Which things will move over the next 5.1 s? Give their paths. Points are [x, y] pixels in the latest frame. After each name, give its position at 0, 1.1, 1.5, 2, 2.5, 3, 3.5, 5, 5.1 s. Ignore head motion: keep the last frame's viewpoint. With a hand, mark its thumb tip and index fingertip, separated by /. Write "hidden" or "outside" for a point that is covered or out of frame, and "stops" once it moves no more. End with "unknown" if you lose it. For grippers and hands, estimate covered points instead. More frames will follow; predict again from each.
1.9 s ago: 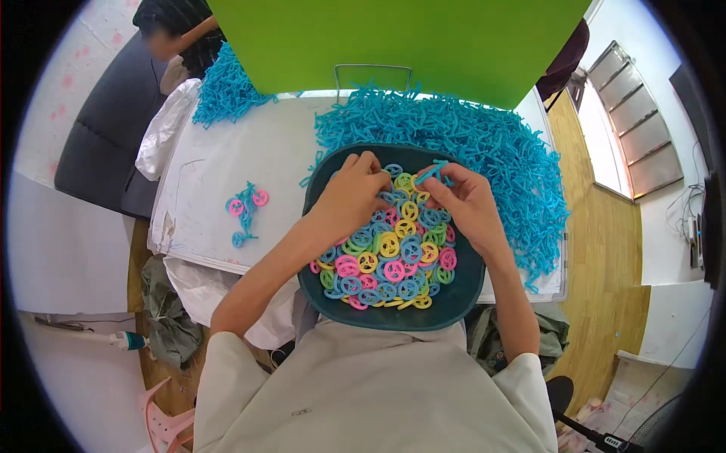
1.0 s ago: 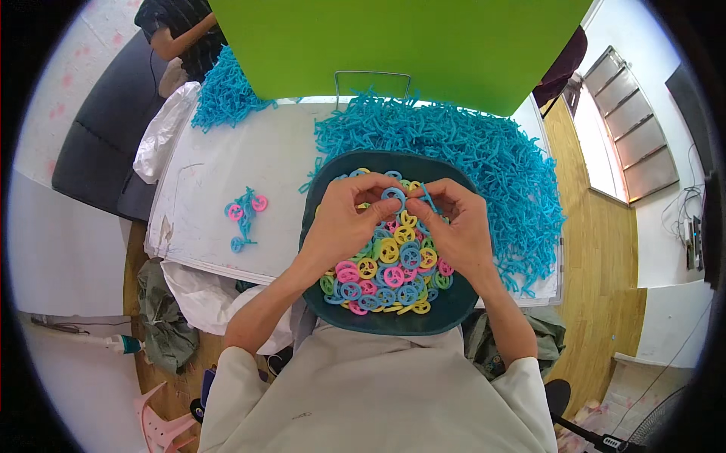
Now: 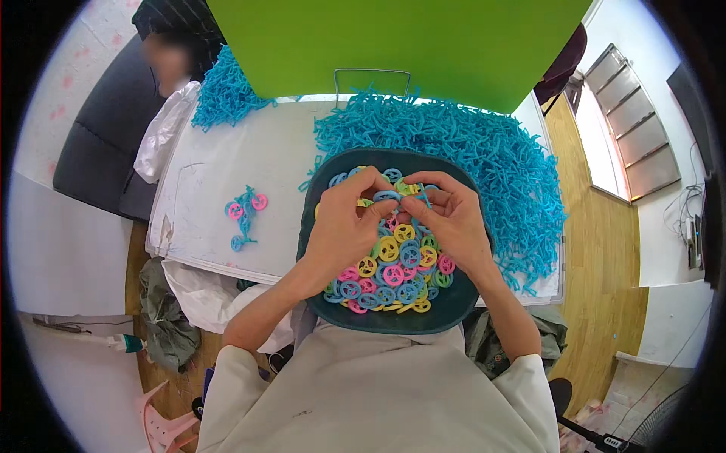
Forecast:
teal toy bicycle frame: [417, 198] [418, 193] [423, 189] [402, 196] [418, 202] [418, 198] [411, 201] [422, 184] [422, 183]
blue toy wheel: [387, 198] [398, 190] [404, 184] [387, 177] hidden hidden hidden [424, 214] [425, 213]
blue toy wheel: hidden hidden hidden hidden hidden [388, 197] [384, 194] [400, 190] [402, 189]
left hand: [393, 203]/[389, 192] [387, 186]/[394, 175] [396, 184]/[402, 174] [378, 169]/[387, 163] [378, 211]/[382, 196] [392, 188]/[387, 191] [388, 186]/[379, 191] [389, 184]/[402, 171] [391, 185]/[404, 173]
right hand: [406, 205]/[405, 179] [416, 199]/[418, 186] [419, 191]/[418, 188] [420, 209]/[412, 194] [426, 203]/[425, 192] [421, 200]/[427, 189] [414, 208]/[417, 201] [422, 186]/[414, 188] [423, 183]/[415, 189]

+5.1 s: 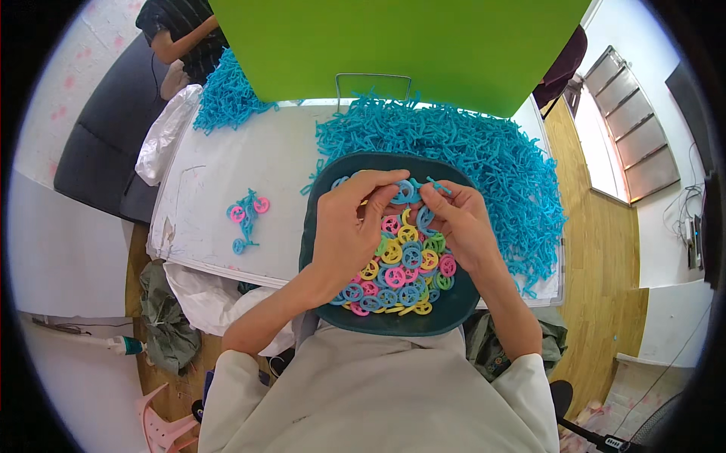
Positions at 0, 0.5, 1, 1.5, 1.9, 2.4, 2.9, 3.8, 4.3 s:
teal toy bicycle frame: [423, 187] [423, 187] [421, 190] [374, 198] [244, 206] stops
teal toy bicycle frame: [312, 179] [312, 179] [312, 179] [312, 179] [312, 179] [304, 176] [393, 176] [421, 179] [421, 189]
blue toy wheel: [425, 216] [429, 214] [413, 211] [398, 207] hidden hidden hidden hidden hidden
blue toy wheel: [403, 193] [399, 190] [399, 189] [357, 196] hidden hidden hidden hidden hidden
left hand: [392, 189]/[405, 177] [391, 185]/[401, 178] [389, 190]/[397, 180] [346, 198]/[357, 187] [228, 205]/[220, 195] [292, 180]/[290, 173] [373, 179]/[379, 173] [393, 177]/[394, 181] [400, 187]/[395, 183]
right hand: [424, 187]/[415, 193] [422, 190]/[420, 192] [427, 194]/[429, 193] [399, 223]/[393, 201] [440, 195]/[433, 186] [433, 201]/[427, 193] [394, 205]/[394, 172] [424, 192]/[426, 157] [413, 200]/[414, 187]

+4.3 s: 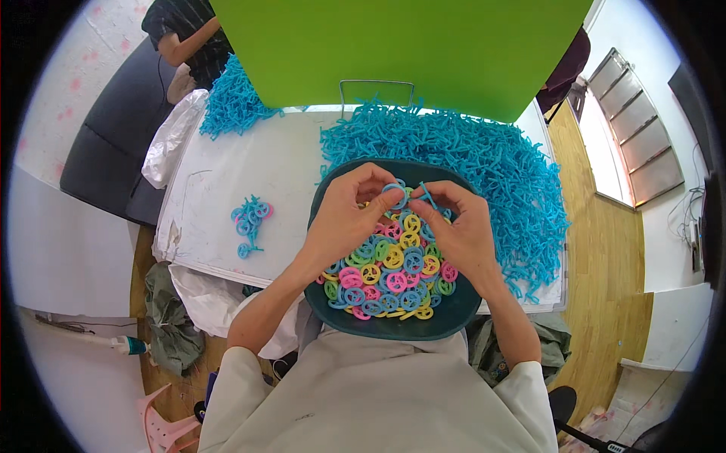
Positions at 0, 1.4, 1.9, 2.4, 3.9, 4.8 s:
teal toy bicycle frame: [421, 195] [424, 193] [410, 217] [427, 191] [432, 186] [436, 183]
blue toy wheel: [395, 196] [402, 191] [401, 205] hidden [428, 214] [429, 203]
blue toy wheel: hidden hidden hidden [396, 187] [413, 187] [412, 184]
left hand: [402, 193]/[397, 188] [395, 187]/[403, 174] [392, 183]/[403, 184] [393, 210]/[398, 190] [396, 188]/[415, 169] [396, 187]/[405, 174]
right hand: [415, 205]/[416, 193] [418, 194]/[417, 194] [427, 210]/[415, 190] [428, 200]/[427, 189] [432, 184]/[420, 189] [435, 187]/[435, 185]

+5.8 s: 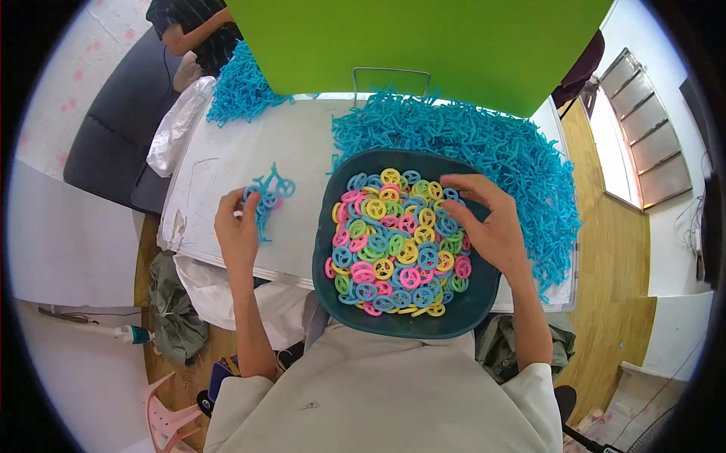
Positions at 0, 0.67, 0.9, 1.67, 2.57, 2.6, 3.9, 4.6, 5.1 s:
teal toy bicycle frame: [269, 181] hidden hidden hidden [293, 210] stops
teal toy bicycle frame: hidden hidden [358, 140] [423, 174] [445, 195] [447, 196] [441, 193] [445, 180] [451, 180]
blue toy wheel: [285, 188] [304, 218] stops
blue toy wheel: [253, 195] hidden hidden hidden [279, 218] stops
yellow toy wheel: hidden hidden hidden hidden [418, 198] [417, 197] [422, 194] [426, 179] [442, 195]
left hand: [255, 196]/[251, 192] [350, 147]/[348, 137] [364, 144]/[362, 136] [415, 157]/[421, 146] [423, 213]/[421, 196] [420, 209]/[418, 193] [404, 195]/[432, 169] [416, 184]/[429, 164] [433, 195]/[447, 169]
right hand: [450, 205]/[448, 178] [447, 209]/[441, 202] [443, 207]/[437, 200] [444, 180]/[439, 139] [458, 195]/[453, 186] [457, 197]/[453, 188] [443, 195]/[441, 190] [447, 180]/[438, 184] [462, 173]/[441, 159]

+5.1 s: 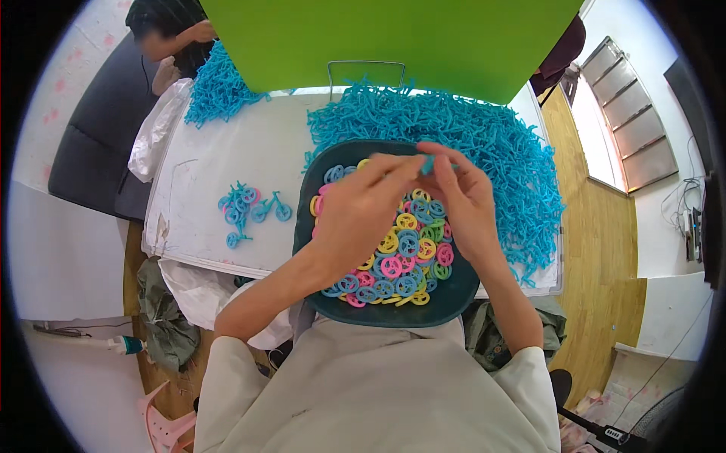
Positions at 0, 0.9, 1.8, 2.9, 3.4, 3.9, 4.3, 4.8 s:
teal toy bicycle frame: [427, 165] [441, 181] [421, 181] [431, 173] [430, 176] [294, 149] [239, 209] [239, 209]
yellow toy wheel: [423, 181] [449, 204] hidden [426, 205] [416, 205] [297, 218] [239, 225] [239, 225]
yellow toy wheel: hidden [402, 179] [395, 174] [411, 167] [408, 164] [273, 137] [236, 197] [236, 197]
left hand: [409, 181]/[422, 155] [409, 192]/[409, 180] [403, 171]/[410, 172] [402, 170]/[409, 153] [400, 168]/[404, 150] [260, 132]/[272, 121] [224, 178]/[219, 157] [348, 104]/[349, 93]
right hand: [438, 157]/[417, 146] [435, 190]/[438, 174] [410, 191]/[417, 166] [423, 169]/[422, 166] [420, 171]/[424, 170] [438, 178]/[429, 151] [439, 174]/[430, 166] [442, 174]/[433, 167]

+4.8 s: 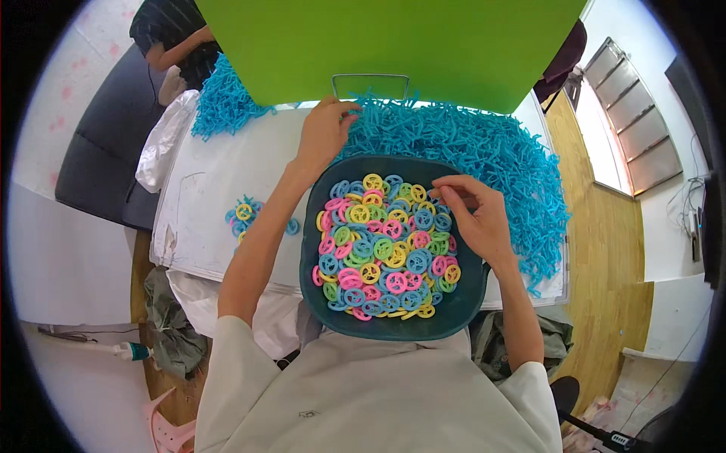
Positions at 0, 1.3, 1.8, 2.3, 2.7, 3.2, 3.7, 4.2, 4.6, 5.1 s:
teal toy bicycle frame: [354, 113] [442, 196] [434, 199] [440, 188] [443, 186] [429, 186] [458, 177] [441, 197] [433, 199] [444, 184]
blue toy wheel: hidden [413, 184] [409, 191] [418, 183] [422, 183] [413, 181] [454, 198] [449, 204] [445, 209] [439, 215]
left hand: [353, 118]/[355, 107] [418, 186]/[410, 178] [415, 197]/[410, 190] [415, 180]/[426, 166] [417, 182]/[426, 163] [406, 174]/[418, 164] [429, 223]/[430, 209] [411, 182]/[407, 182] [407, 183]/[403, 182] [409, 178]/[422, 170]
right hand: [447, 189]/[438, 182] [441, 202]/[443, 190] [427, 207]/[428, 190] [434, 191]/[432, 185] [437, 185]/[432, 187] [433, 193]/[431, 180] [459, 189]/[453, 176] [448, 204]/[444, 190] [441, 206]/[436, 195] [442, 185]/[428, 192]

